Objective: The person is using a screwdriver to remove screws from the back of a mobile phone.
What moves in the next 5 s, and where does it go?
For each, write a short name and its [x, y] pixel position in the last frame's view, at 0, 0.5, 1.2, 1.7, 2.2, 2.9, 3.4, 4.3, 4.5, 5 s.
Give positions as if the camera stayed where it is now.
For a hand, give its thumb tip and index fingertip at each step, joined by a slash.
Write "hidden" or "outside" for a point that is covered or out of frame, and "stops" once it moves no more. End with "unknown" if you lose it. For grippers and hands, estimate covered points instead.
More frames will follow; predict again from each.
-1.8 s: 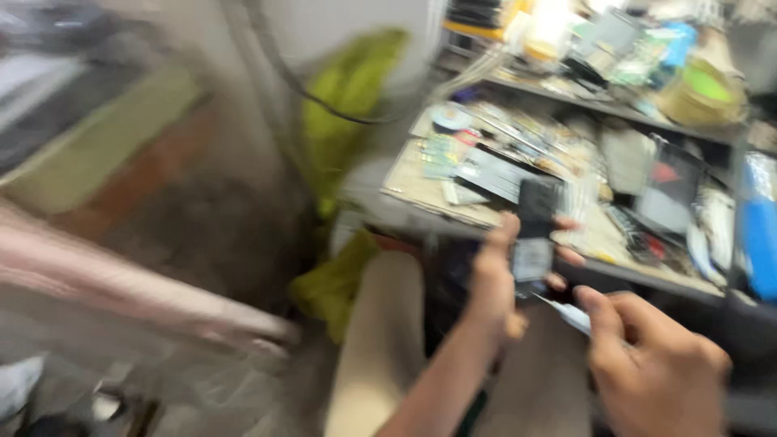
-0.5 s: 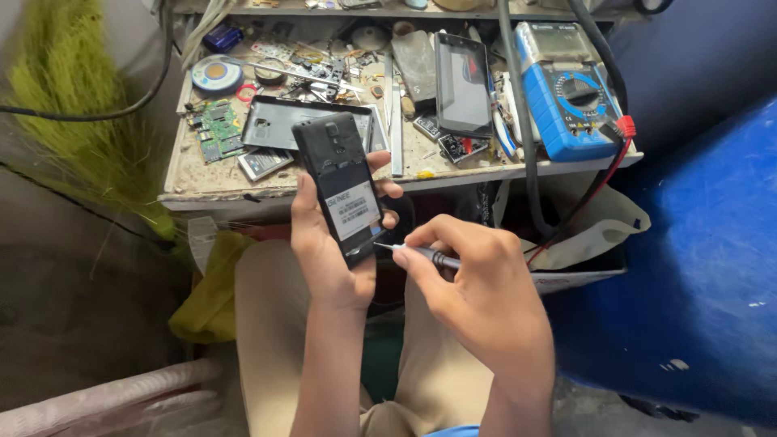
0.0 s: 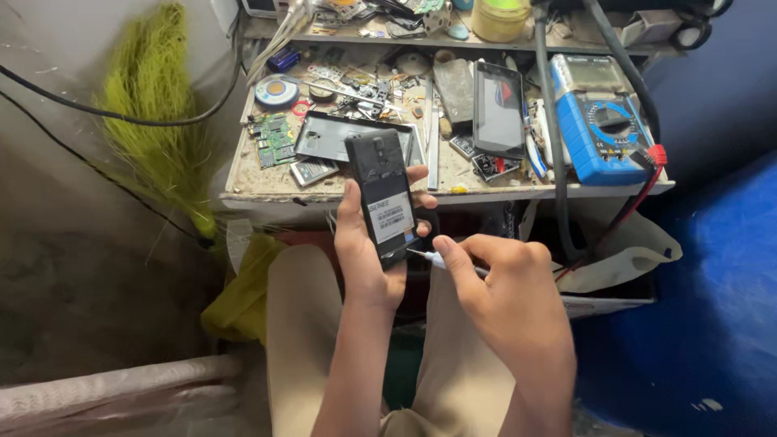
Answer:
right hand: [440, 245]/[449, 252] [429, 259]/[442, 237] [434, 242]/[441, 230] [430, 261]/[439, 238] [435, 257]/[449, 244] [428, 232]/[448, 236] [429, 233]/[445, 235] [433, 236]/[449, 237] [430, 253]/[443, 239] [433, 248]/[443, 241]

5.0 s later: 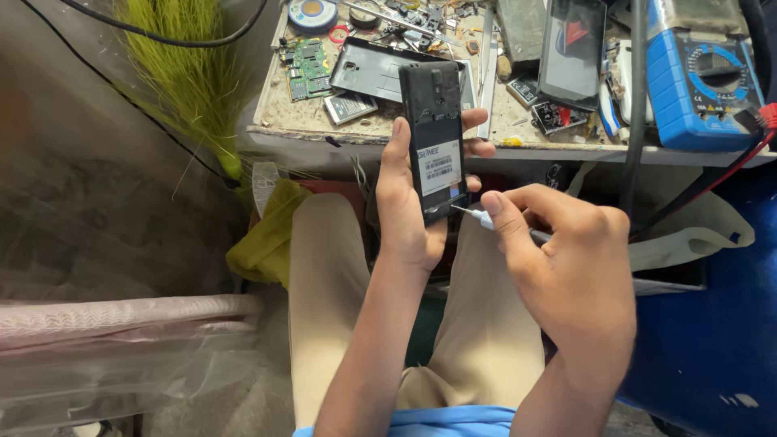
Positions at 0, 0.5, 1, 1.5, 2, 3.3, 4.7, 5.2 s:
right hand: [485, 205]/[497, 198] [481, 203]/[496, 198] [479, 212]/[488, 197] [486, 209]/[498, 197] [478, 224]/[490, 197] [484, 202]/[500, 198] [492, 230]/[492, 212] [480, 206]/[501, 191]

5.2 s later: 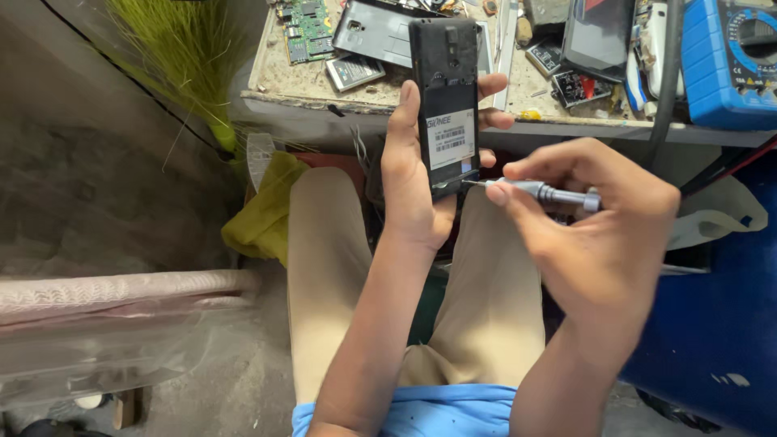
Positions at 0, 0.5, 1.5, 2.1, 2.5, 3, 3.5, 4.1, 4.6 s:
silver precision screwdriver: [532, 192] [517, 200] stops
right hand: [496, 179]/[521, 162] [487, 196]/[502, 173] [495, 199]/[505, 169] [492, 200]/[507, 173] [495, 200]/[502, 179] [495, 177]/[508, 173] [491, 194]/[507, 175] [490, 196]/[506, 169] [498, 187]/[507, 176]

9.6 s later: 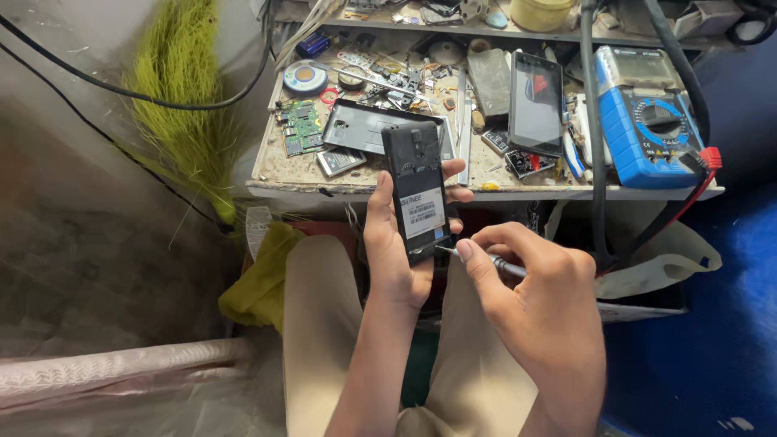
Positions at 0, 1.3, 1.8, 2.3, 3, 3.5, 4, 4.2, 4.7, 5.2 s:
right hand: [463, 245]/[475, 237] [465, 260]/[471, 243] [461, 259]/[470, 229] [466, 269]/[467, 248] [462, 251]/[475, 243] [463, 273]/[459, 252] [461, 251]/[469, 241] [463, 256]/[471, 241] [462, 276]/[455, 254] [464, 249]/[476, 243]

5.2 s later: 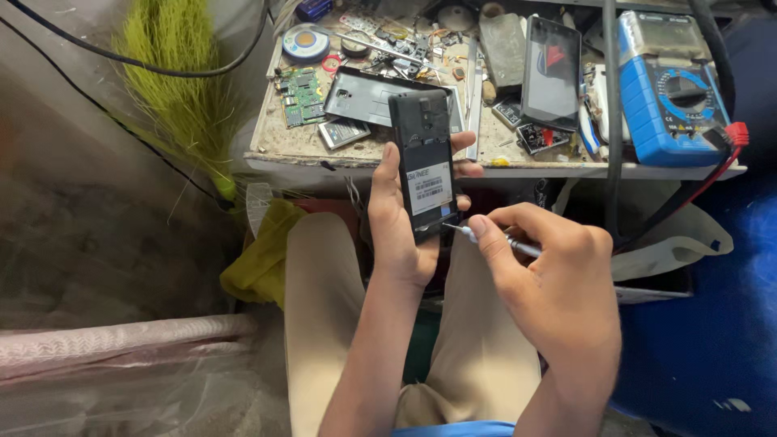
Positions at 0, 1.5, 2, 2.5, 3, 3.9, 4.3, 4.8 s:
right hand: [475, 225]/[487, 219] [470, 249]/[467, 228] [462, 238]/[470, 210] [468, 241]/[473, 222] [466, 244]/[468, 216] [467, 250]/[462, 228] [467, 228]/[477, 214] [466, 237]/[476, 223]

